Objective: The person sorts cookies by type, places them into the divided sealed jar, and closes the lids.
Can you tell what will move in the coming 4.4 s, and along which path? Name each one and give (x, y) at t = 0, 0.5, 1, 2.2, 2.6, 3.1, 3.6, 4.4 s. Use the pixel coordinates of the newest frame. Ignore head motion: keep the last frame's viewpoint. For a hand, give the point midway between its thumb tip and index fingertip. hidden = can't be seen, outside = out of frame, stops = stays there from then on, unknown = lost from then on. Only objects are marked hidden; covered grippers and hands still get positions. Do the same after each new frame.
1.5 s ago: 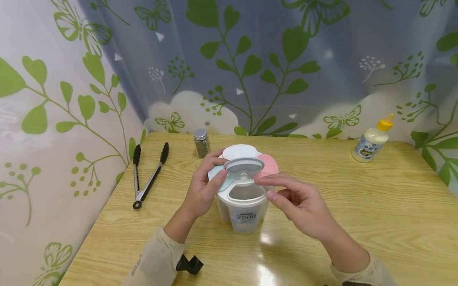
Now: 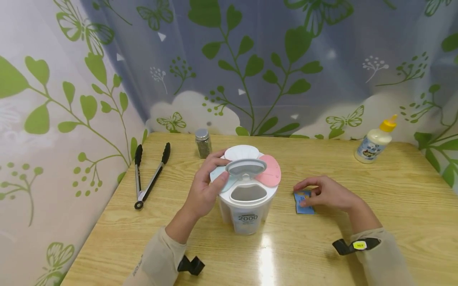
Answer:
small blue cookie packet: (304, 203) (303, 201) (305, 195) (300, 183) (282, 176) (252, 183) hidden hidden
gray flip lid of the divided jar: (246, 167) (246, 167) (246, 167) (246, 167) (246, 167) (246, 167) (246, 168) (246, 192)
right hand: (294, 194) (296, 196) (297, 186) (302, 169) (288, 161) (262, 175) (265, 168) (259, 170)

